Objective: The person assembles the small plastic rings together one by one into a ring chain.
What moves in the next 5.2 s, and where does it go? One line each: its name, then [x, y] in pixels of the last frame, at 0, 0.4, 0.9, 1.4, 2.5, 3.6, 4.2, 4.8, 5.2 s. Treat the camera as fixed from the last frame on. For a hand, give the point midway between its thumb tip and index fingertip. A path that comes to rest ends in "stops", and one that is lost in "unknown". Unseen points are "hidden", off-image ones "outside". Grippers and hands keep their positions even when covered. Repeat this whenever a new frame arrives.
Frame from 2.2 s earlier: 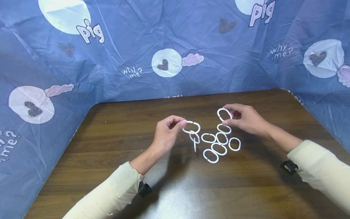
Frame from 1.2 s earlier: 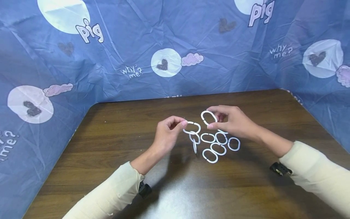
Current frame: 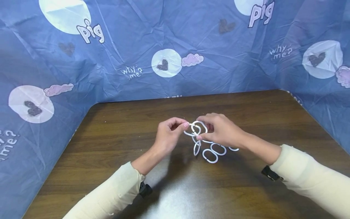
white plastic ring: [199, 128] [202, 133] [200, 133] [200, 128] [194, 131] [191, 129] stops
right hand: [193, 130] [197, 134] [198, 131] [198, 128] [213, 122] [227, 137] [228, 142] stops

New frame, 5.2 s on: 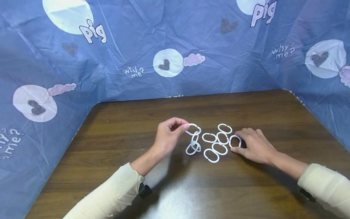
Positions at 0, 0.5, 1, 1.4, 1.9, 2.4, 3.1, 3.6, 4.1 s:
white plastic ring: [235, 142] [234, 132] [232, 128] [228, 125] [224, 125] [216, 124] [208, 127] [206, 129] [204, 133]
right hand: [228, 140] [228, 131] [226, 128] [222, 125] [218, 125] [210, 124] [202, 128] [201, 129] [199, 133]

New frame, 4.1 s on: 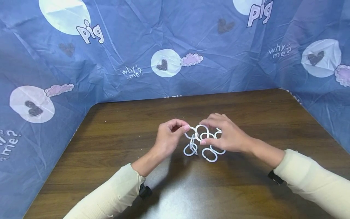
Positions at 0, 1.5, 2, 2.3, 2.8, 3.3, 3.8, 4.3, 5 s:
white plastic ring: [202, 133] [197, 123] [191, 123] [189, 123] [189, 125] stops
left hand: [187, 126] [190, 128] [183, 122] stops
right hand: [197, 133] [193, 125] [198, 128] [208, 125] [218, 121] [223, 121] [220, 124] [218, 129] [217, 129]

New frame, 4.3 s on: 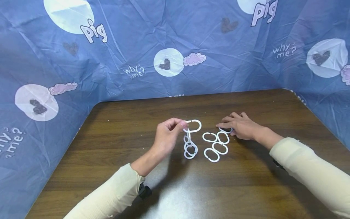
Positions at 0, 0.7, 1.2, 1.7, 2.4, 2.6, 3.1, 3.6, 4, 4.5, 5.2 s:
white plastic ring: [192, 126] [193, 126] [192, 126] [193, 126] [195, 127] [194, 127] [195, 127] [196, 127] [197, 128] [198, 129] [195, 134]
white plastic ring: [225, 128] [226, 129] [228, 130] [230, 127] [228, 115] [226, 115] [222, 112] [216, 112] [208, 114] [201, 118] [199, 123]
right hand: [220, 129] [219, 129] [221, 128] [224, 126] [223, 113] [221, 112] [217, 110] [212, 109] [205, 111] [197, 115] [196, 119]

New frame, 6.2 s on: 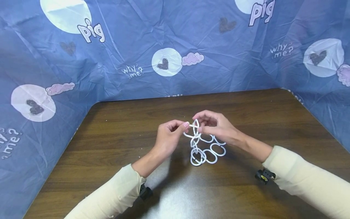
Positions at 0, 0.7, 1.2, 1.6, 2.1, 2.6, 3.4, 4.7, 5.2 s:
white plastic ring: [196, 127] [200, 123] [200, 120] [194, 125] [191, 123] [184, 125] [186, 126] stops
left hand: [187, 125] [187, 127] [188, 126] [188, 127] [183, 123] [177, 121] [179, 122] stops
right hand: [194, 124] [196, 121] [195, 119] [191, 124] [191, 126] [207, 121] [216, 132] [212, 138] [213, 140]

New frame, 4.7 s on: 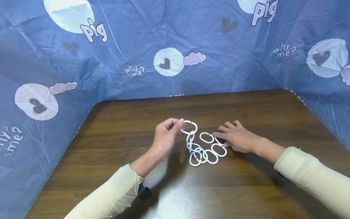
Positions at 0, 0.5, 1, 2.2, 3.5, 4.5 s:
white plastic ring: [221, 140] [223, 142] [220, 132] [212, 116] [199, 123] [198, 125]
right hand: [214, 139] [214, 140] [214, 130] [209, 113] [197, 120] [196, 122]

